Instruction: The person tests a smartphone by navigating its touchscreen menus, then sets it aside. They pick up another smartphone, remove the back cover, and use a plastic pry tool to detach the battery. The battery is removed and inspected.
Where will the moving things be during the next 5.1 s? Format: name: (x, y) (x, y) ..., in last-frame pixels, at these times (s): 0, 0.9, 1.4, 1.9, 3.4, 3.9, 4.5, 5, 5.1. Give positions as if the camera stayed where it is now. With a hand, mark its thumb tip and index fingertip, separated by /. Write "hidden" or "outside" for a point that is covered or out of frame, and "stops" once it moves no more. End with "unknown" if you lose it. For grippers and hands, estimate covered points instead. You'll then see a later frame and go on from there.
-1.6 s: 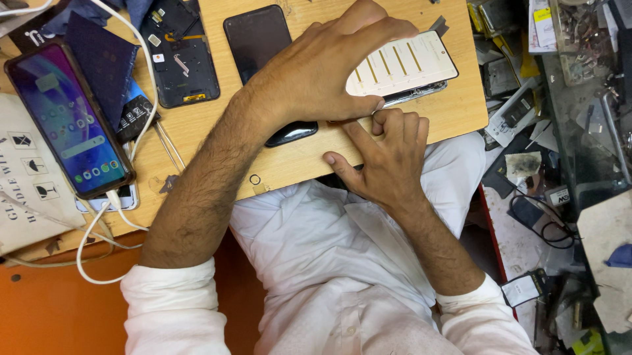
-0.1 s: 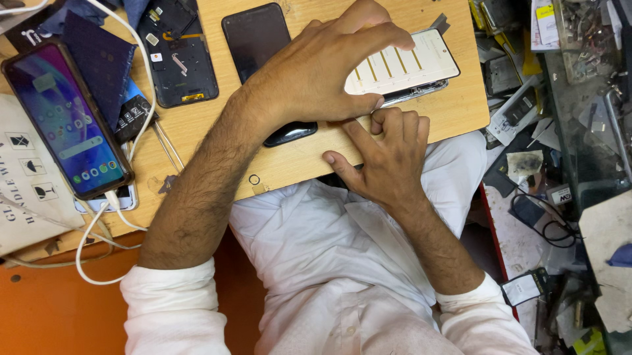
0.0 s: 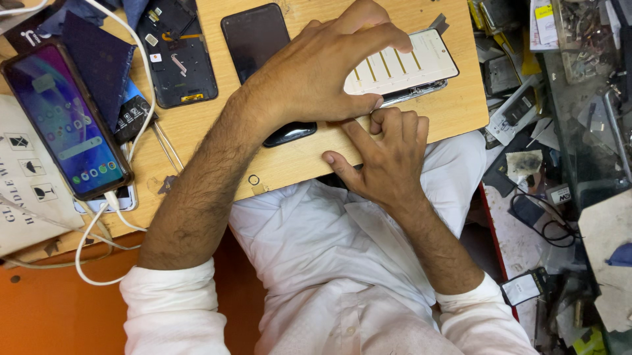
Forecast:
left hand: (373, 106)/(402, 48) (375, 108)/(387, 74) (374, 106)/(398, 69) (378, 94)/(400, 19) (373, 97)/(385, 39) (372, 100)/(382, 67) (370, 102)/(402, 43) (369, 98)/(397, 37) (370, 97)/(396, 37)
right hand: (323, 155)/(342, 115) (484, 62)/(480, 56) (462, 80)/(453, 58) (445, 88)/(444, 71) (433, 98)/(431, 81) (434, 103)/(430, 84) stops

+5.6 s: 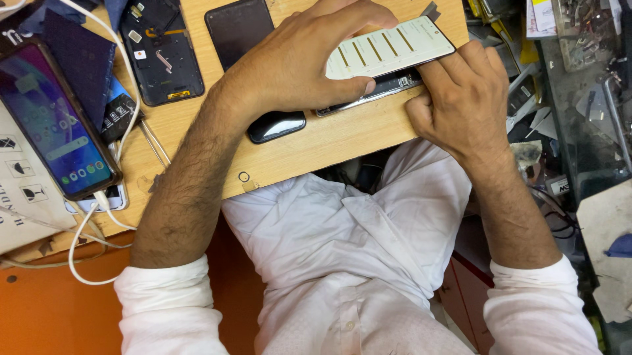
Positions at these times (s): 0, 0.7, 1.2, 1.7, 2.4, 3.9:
left hand: (363, 86)/(384, 23) (365, 85)/(379, 36) (367, 92)/(382, 53) (363, 94)/(371, 51) (362, 100)/(388, 20) (362, 50)/(380, 24)
right hand: (428, 92)/(426, 73) (435, 90)/(427, 60) (438, 86)/(431, 59) (439, 88)/(435, 70) (441, 90)/(434, 71) (440, 89)/(430, 61)

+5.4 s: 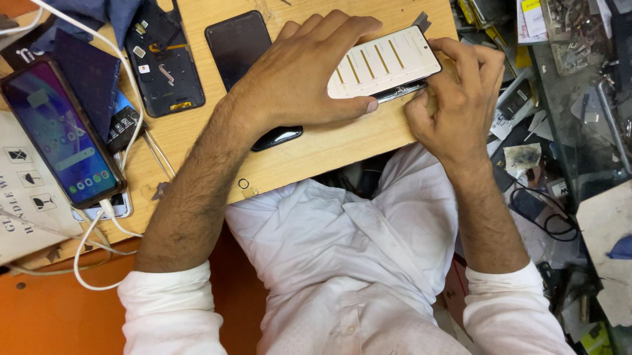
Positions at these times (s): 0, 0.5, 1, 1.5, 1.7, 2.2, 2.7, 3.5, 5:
left hand: (366, 107)/(373, 24) (362, 109)/(372, 23) (356, 72)/(351, 21) (346, 86)/(347, 41) (351, 111)/(356, 31) (357, 94)/(351, 41) (341, 111)/(358, 21) (354, 112)/(359, 17) (349, 26)/(338, 31)
right hand: (430, 97)/(421, 72) (431, 98)/(421, 70) (430, 97)/(422, 71) (428, 96)/(423, 75) (427, 97)/(424, 77) (425, 96)/(422, 71) (444, 88)/(433, 77) (460, 82)/(449, 74) (311, 152)/(315, 112)

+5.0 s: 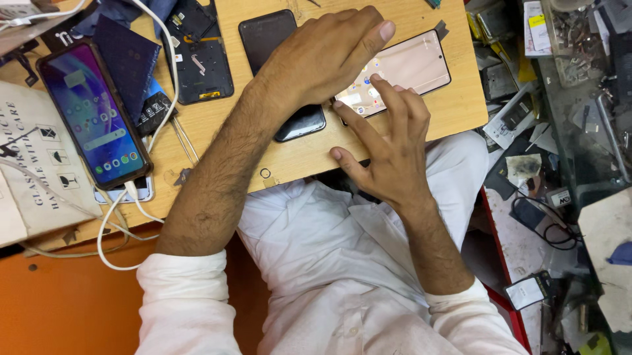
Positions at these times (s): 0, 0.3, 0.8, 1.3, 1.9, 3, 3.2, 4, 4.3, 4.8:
smartphone with loose display and beige wallpaper: (391, 77) (391, 77) (391, 77) (391, 77) (396, 78) (441, 30) (426, 40) (421, 60) stops
left hand: (386, 28)/(370, 34) (387, 28)/(368, 39) (388, 26)/(370, 40) (389, 27)/(374, 39) (398, 97)/(387, 28) (445, 78)/outside (431, 44)/outside (409, 13)/outside (411, 16)/(421, 2) (410, 27)/outside
right hand: (336, 148)/(343, 109) (370, 120)/(374, 92) (414, 108)/(398, 91) (405, 111)/(397, 84) (440, 91)/(451, 68) (487, 37)/outside (469, 53)/(419, 11) (462, 62)/(405, 29) stops

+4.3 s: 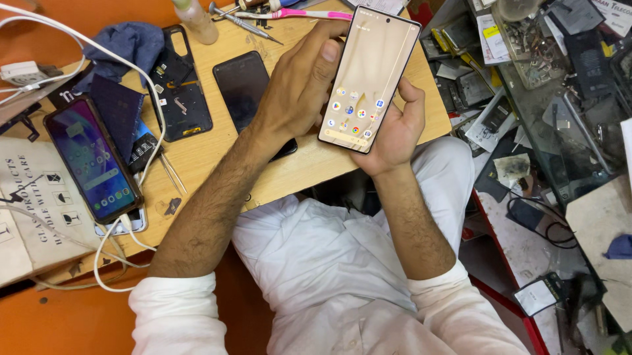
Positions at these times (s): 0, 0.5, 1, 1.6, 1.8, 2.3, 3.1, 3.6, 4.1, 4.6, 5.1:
smartphone with loose display and beige wallpaper: (369, 80) (369, 80) (368, 81) (355, 84) (355, 92) (525, 177) hidden hidden hidden hidden hidden
cased smartphone with blue-purple wallpaper: (94, 159) (94, 159) (94, 159) (94, 159) (94, 159) (94, 159) (94, 159) (94, 159) (94, 159) (84, 139) (131, 224)
white charging cable: (97, 274) (97, 274) (97, 274) (97, 274) (97, 274) (97, 274) (97, 274) (97, 274) (97, 274) (97, 274) (160, 345)
left hand: (331, 46)/(351, 31) (334, 55)/(347, 23) (336, 56)/(347, 27) (325, 41)/(336, 39) (320, 44)/(340, 48) (375, 136)/(386, 105) (371, 131)/(389, 104) (386, 129)/(406, 97) (353, 158)/(348, 143) (131, 139)/(26, 136) (158, 229)/(51, 200)
right hand: (408, 78)/(349, 62) (406, 77)/(349, 57) (406, 77)/(350, 60) (394, 77)/(350, 64) (362, 96)/(341, 76) (527, 190)/(541, 164) unknown

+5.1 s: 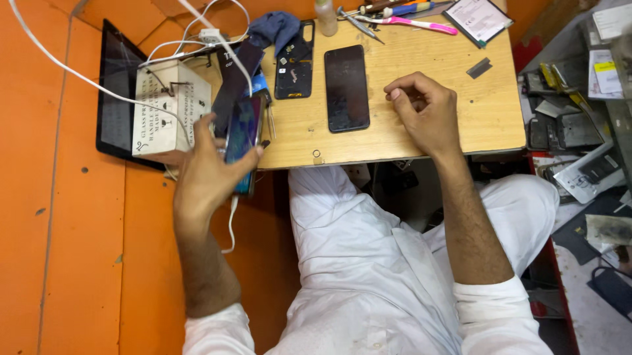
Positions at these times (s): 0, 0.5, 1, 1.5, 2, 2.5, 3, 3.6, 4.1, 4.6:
cased smartphone with blue-purple wallpaper: (244, 143) (406, 59) (423, 31) (429, 28) stops
white charging cable: (232, 242) (358, 201) (351, 187) (353, 177) (356, 176) (360, 174) stops
left hand: (259, 150)/(208, 112) (426, 78)/(372, 6) (396, 23)/(404, 14) (390, 18)/(393, 2) (397, 31)/(396, 8) (396, 53)/(399, 64) (391, 33)/(403, 37) (375, 24)/outside (377, 24)/outside (384, 31)/(406, 4)
right hand: (393, 91)/(390, 92) (456, 72)/(409, 47) (423, 74)/(432, 20) (433, 69)/(440, 17) (422, 73)/(441, 18) (427, 72)/(443, 20) (426, 76)/(441, 17) (421, 86)/(439, 13) (429, 81)/(445, 11) (428, 83)/(444, 11)

